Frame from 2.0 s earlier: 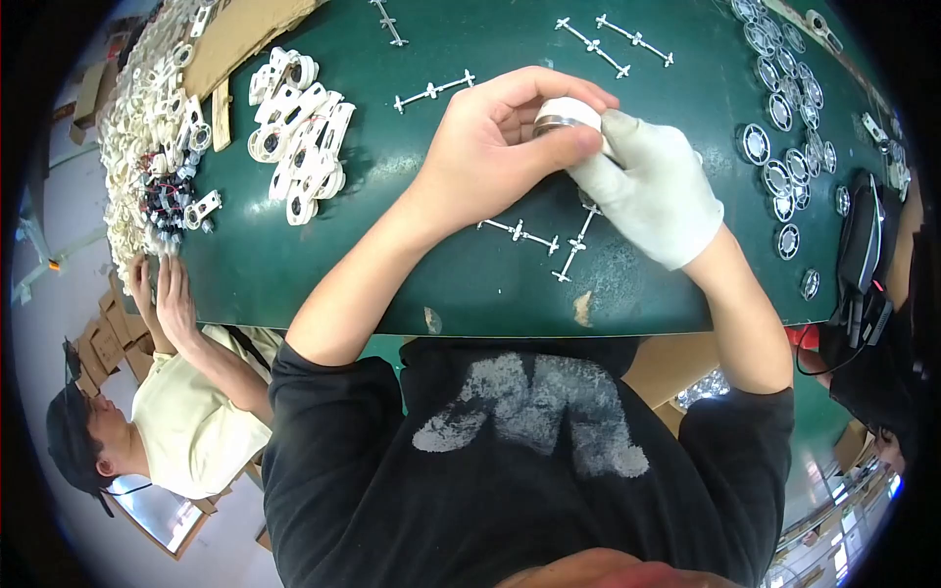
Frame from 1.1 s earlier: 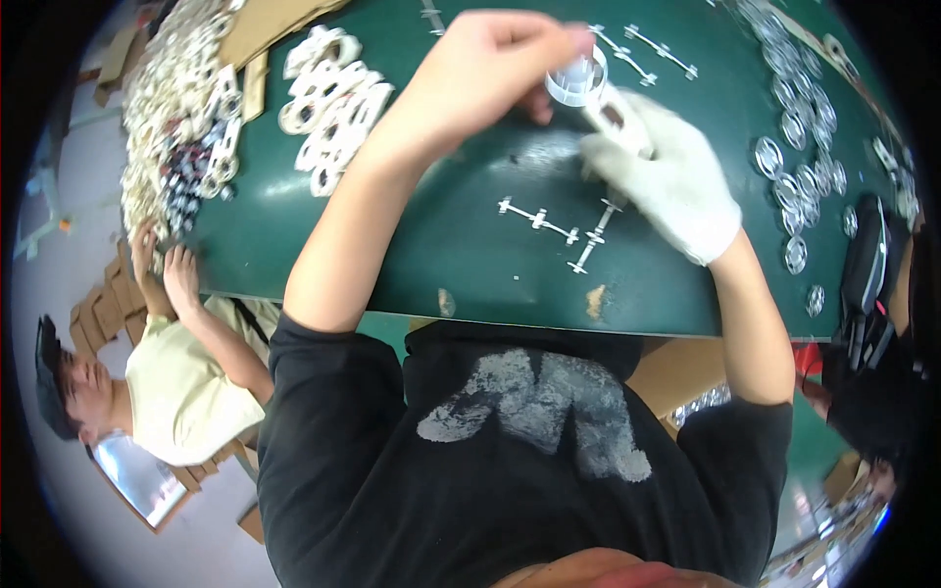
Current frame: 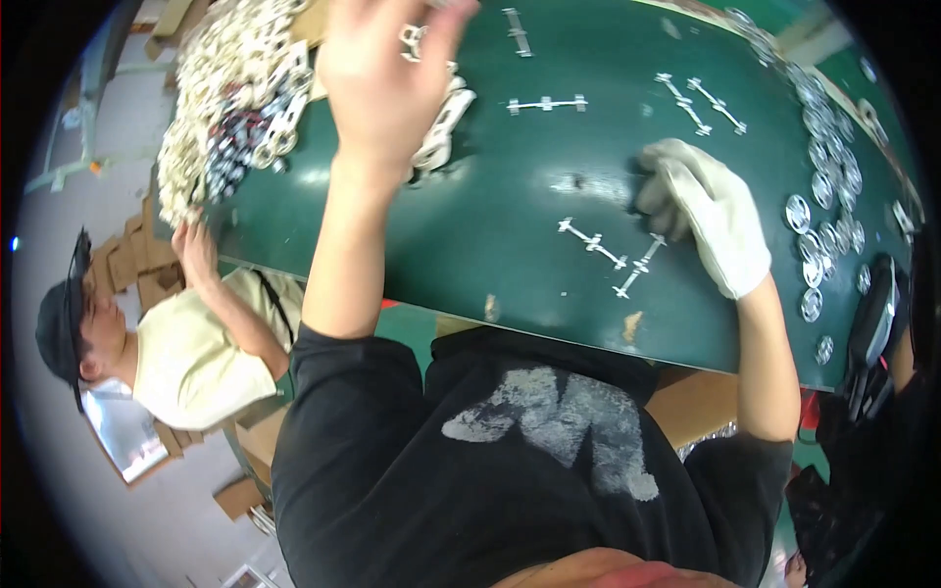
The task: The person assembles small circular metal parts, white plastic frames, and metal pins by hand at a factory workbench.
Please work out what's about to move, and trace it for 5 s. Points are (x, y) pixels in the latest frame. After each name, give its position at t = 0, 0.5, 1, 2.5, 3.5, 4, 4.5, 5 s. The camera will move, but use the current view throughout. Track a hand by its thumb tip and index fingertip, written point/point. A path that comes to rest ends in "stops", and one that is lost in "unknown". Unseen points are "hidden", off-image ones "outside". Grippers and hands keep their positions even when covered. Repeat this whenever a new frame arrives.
white plastic fan frame: hidden (796, 131) (773, 118) (647, 201) hidden hidden hidden hidden
white plastic fan frame: hidden hidden hidden hidden (421, 44) (744, 130) (769, 121) (685, 171)
round chrome grille cover: hidden hidden (712, 27) (639, 209) hidden hidden hidden hidden
left hand: (438, 11)/outside (729, 33)/(751, 8) (725, 49)/(725, 14) (648, 255)/(654, 132) (411, 47)/(436, 26) (740, 105)/(716, 82) (764, 71)/(759, 40) (665, 172)/(698, 114)
right hand: (662, 165)/(643, 163) (810, 125)/(779, 109) (761, 116)/(743, 113) (616, 219)/(625, 236) (671, 154)/(662, 138) (692, 124)/(730, 83) (736, 107)/(754, 105) (666, 174)/(668, 164)

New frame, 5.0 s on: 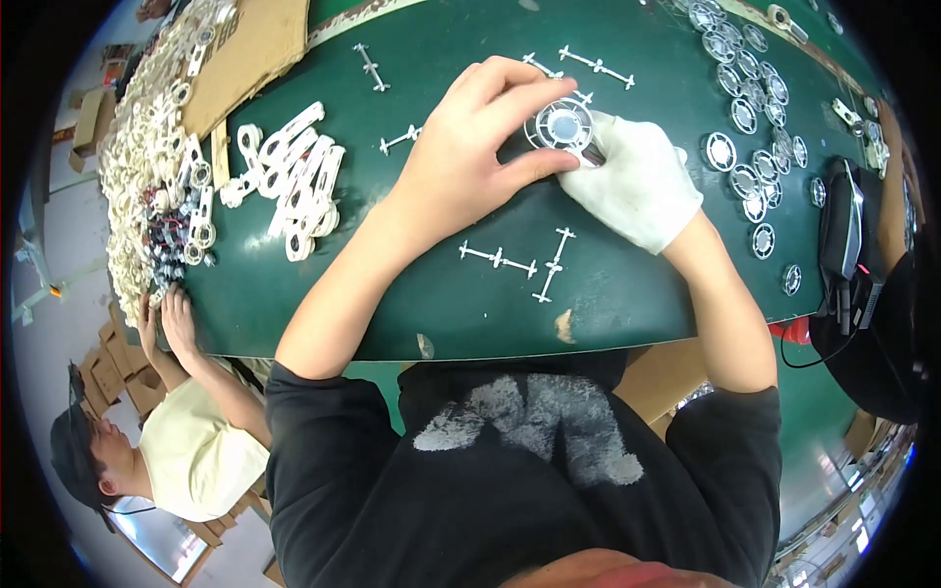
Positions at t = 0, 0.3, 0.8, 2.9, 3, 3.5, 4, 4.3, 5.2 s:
white plastic fan frame: (585, 147) (582, 153) (547, 154) hidden hidden hidden hidden hidden hidden
white plastic fan frame: hidden hidden hidden hidden hidden hidden (613, 64) (885, 190) (790, 168)
round chrome grille cover: (563, 126) (553, 136) (536, 161) hidden hidden hidden hidden hidden hidden
bunch of chrome grille covers: (751, 179) (751, 179) (751, 179) (751, 179) (751, 179) (751, 179) (751, 179) (752, 181) (648, 93)
left hand: (559, 159)/(574, 87) (552, 165)/(551, 108) (544, 198)/(537, 132) (446, 34)/(432, 24) (279, 180)/(248, 152) (318, 212)/(306, 194) (607, 160)/(664, 140) (747, 259)/(791, 219) (684, 177)/(701, 122)
right hand: (564, 159)/(567, 145) (566, 167)/(567, 145) (529, 172)/(545, 186) (513, 141)/(510, 154) (508, 141)/(504, 151) (532, 127)/(526, 120) (624, 59)/(581, 61) (867, 193)/(862, 173) (785, 156)/(787, 155)

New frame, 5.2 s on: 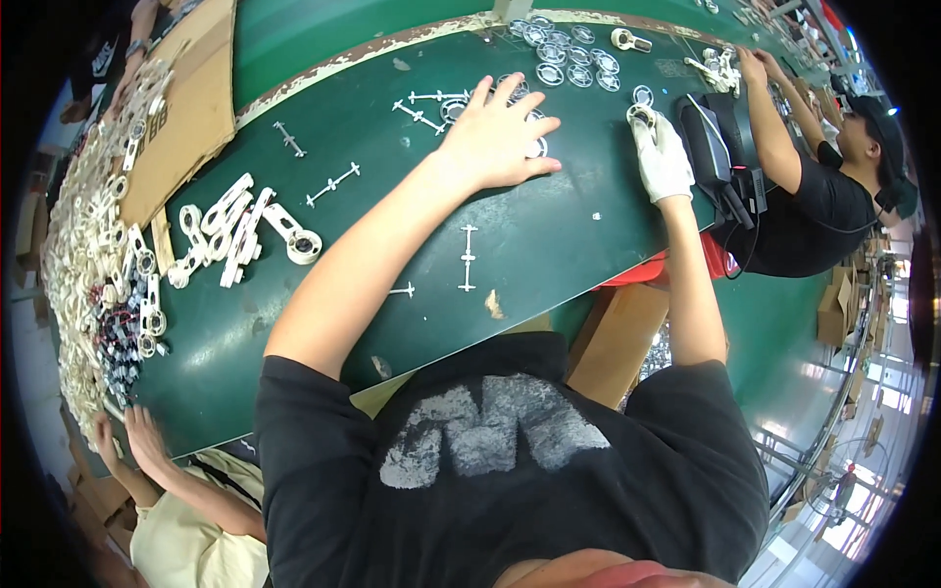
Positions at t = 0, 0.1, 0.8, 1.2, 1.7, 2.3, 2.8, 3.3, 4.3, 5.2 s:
white plastic fan frame: (644, 125) (644, 124) (562, 112) (531, 91) (471, 146) (457, 161) (459, 163) (449, 167) (366, 80) hidden
round chrome grille cover: hidden hidden hidden hidden (441, 161) (421, 153) (427, 155) (424, 159) (338, 72) hidden
round chrome grille cover: hidden hidden hidden hidden hidden (398, 178) (398, 178) (398, 178) (398, 178) (394, 199)
bunch of chrome grille covers: (507, 112) (495, 112) (478, 118) (451, 147) (432, 117) stops
left hand: (553, 165)/(554, 118) (542, 165)/(548, 114) (458, 186)/(463, 145) (496, 232)/(480, 182) (446, 176)/(456, 141) (429, 175)/(431, 121) (424, 183)/(433, 129) (440, 191)/(440, 129) (339, 55)/(349, 65) (426, 217)/(370, 181)
right hand: (635, 117)/(640, 117) (637, 118)/(641, 113) (556, 111)/(542, 111) (527, 84)/(507, 82) (441, 149)/(463, 164) (440, 191)/(444, 188) (437, 190)/(444, 185) (442, 187)/(454, 196) (445, 115)/(447, 91) (593, 10)/(591, 20)

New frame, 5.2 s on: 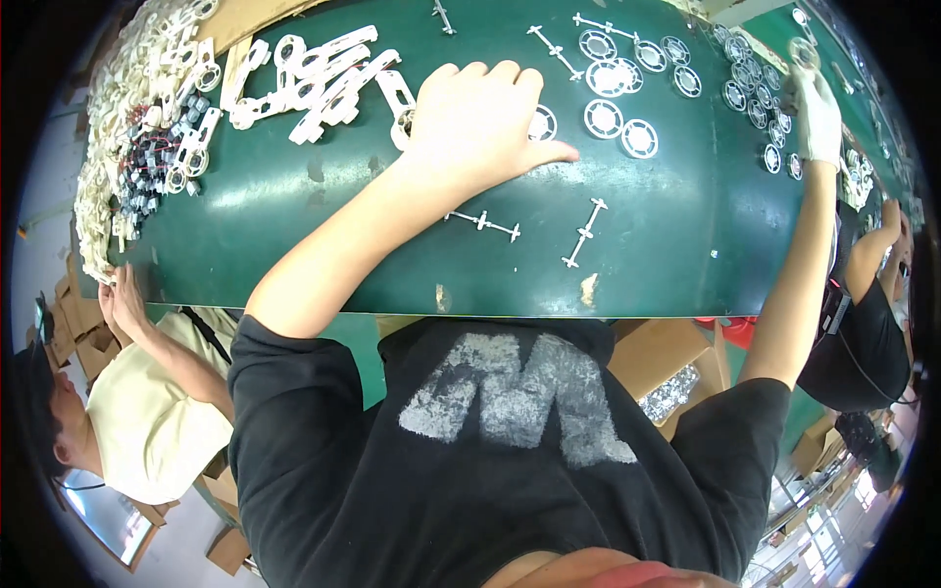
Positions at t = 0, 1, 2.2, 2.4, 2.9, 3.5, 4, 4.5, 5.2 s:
white plastic fan frame: (806, 65) (609, 167) hidden hidden hidden hidden hidden hidden hidden
white plastic fan frame: (401, 109) (401, 109) (401, 109) (401, 109) (620, 103) (652, 88) (621, 146) (613, 161) (603, 147)
round chrome grille cover: (537, 125) (577, 145) hidden hidden hidden hidden hidden hidden hidden
round chrome grille cover: hidden hidden hidden hidden hidden (560, 120) (594, 135) (590, 139) (598, 155)
left hand: (559, 159)/(515, 94) (579, 189)/(588, 116) outside (431, 86)/(375, 84) (571, 126)/(587, 72) (547, 145)/(551, 115) (567, 165)/(591, 141) (587, 168)/(598, 129) (587, 192)/(602, 89)
right hand: (794, 65)/(785, 70) (587, 185)/(584, 161) (606, 106)/(605, 76) (612, 113)/(608, 85) (601, 106)/(599, 69) (630, 90)/(644, 62) (604, 139)/(608, 113) (589, 154)/(597, 133) (568, 166)/(563, 165)

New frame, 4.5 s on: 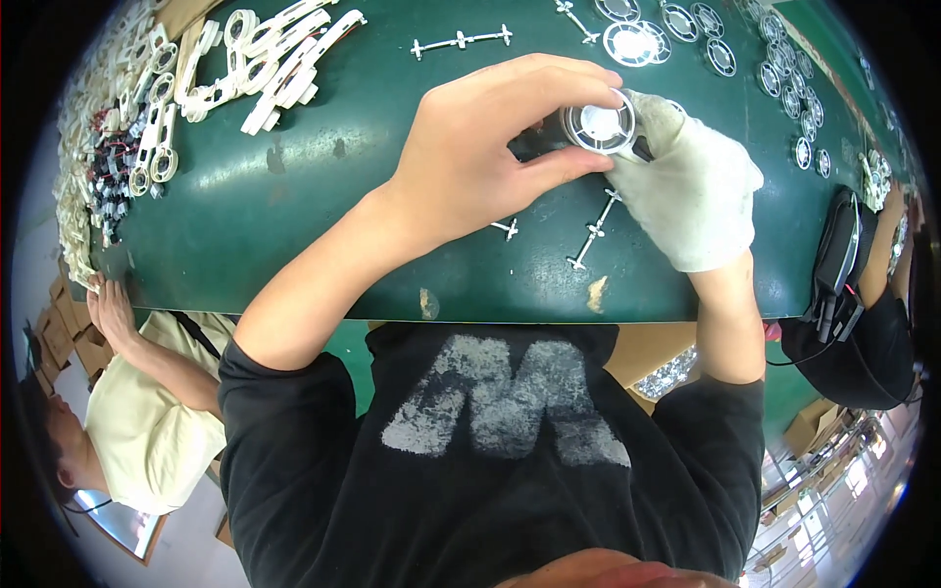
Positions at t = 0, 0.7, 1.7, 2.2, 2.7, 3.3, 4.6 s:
white plastic fan frame: (625, 144) (614, 128) hidden hidden hidden hidden hidden
white plastic fan frame: hidden hidden hidden (431, 100) (777, 62) (610, 109) (624, 160)
white plastic fan frame: hidden hidden hidden (408, 51) (453, 55) stops
round chrome grille cover: (600, 121) (609, 140) hidden hidden hidden hidden hidden
round chrome grille cover: hidden hidden hidden (674, 124) (659, 116) (579, 97) (598, 164)
left hand: (595, 156)/(612, 110) (595, 188)/(622, 61) outside (395, 135)/(410, 112) (664, 150)/(653, 78) (538, 106)/(611, 99) (599, 225)/(635, 146)
right hand: (596, 136)/(607, 111) (572, 154)/(564, 149) (587, 119)/(589, 57) (529, 177)/(516, 89) (761, 45)/(753, 33) (608, 113)/(610, 70) (576, 182)/(557, 153)

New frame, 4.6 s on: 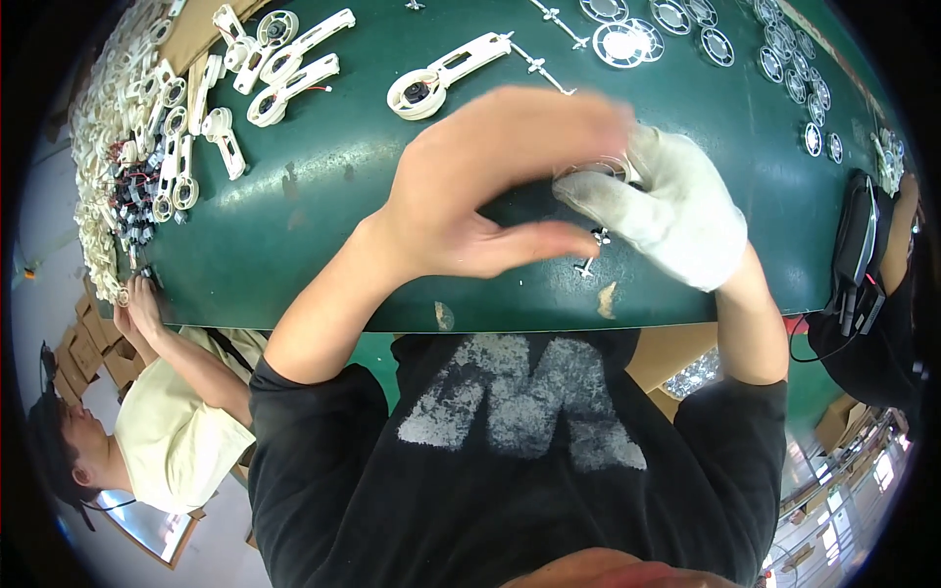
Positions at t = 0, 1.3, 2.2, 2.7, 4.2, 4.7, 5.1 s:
white plastic fan frame: (444, 76) (519, 119) (621, 119) (616, 143) hidden hidden hidden
white plastic fan frame: (306, 46) (306, 46) (306, 46) (306, 46) (309, 33) (695, 19) (661, 35)
round chrome grille cover: hidden hidden (587, 102) (580, 126) hidden hidden hidden
round chrome grille cover: (604, 7) (604, 7) (604, 7) (604, 7) (604, 7) (604, 7) outside
left hand: (592, 233)/(617, 153) (497, 128)/(504, 77) (619, 128)/(595, 56) (567, 153)/(587, 81) (311, 47)/(275, 32) (609, 22)/outside (595, 21)/outside
right hand: (568, 192)/(553, 162) (563, 142)/(555, 67) (612, 140)/(598, 100) (603, 149)/(592, 118) (581, 118)/(585, 59) (668, 29)/(686, 16) (655, 48)/(660, 29)

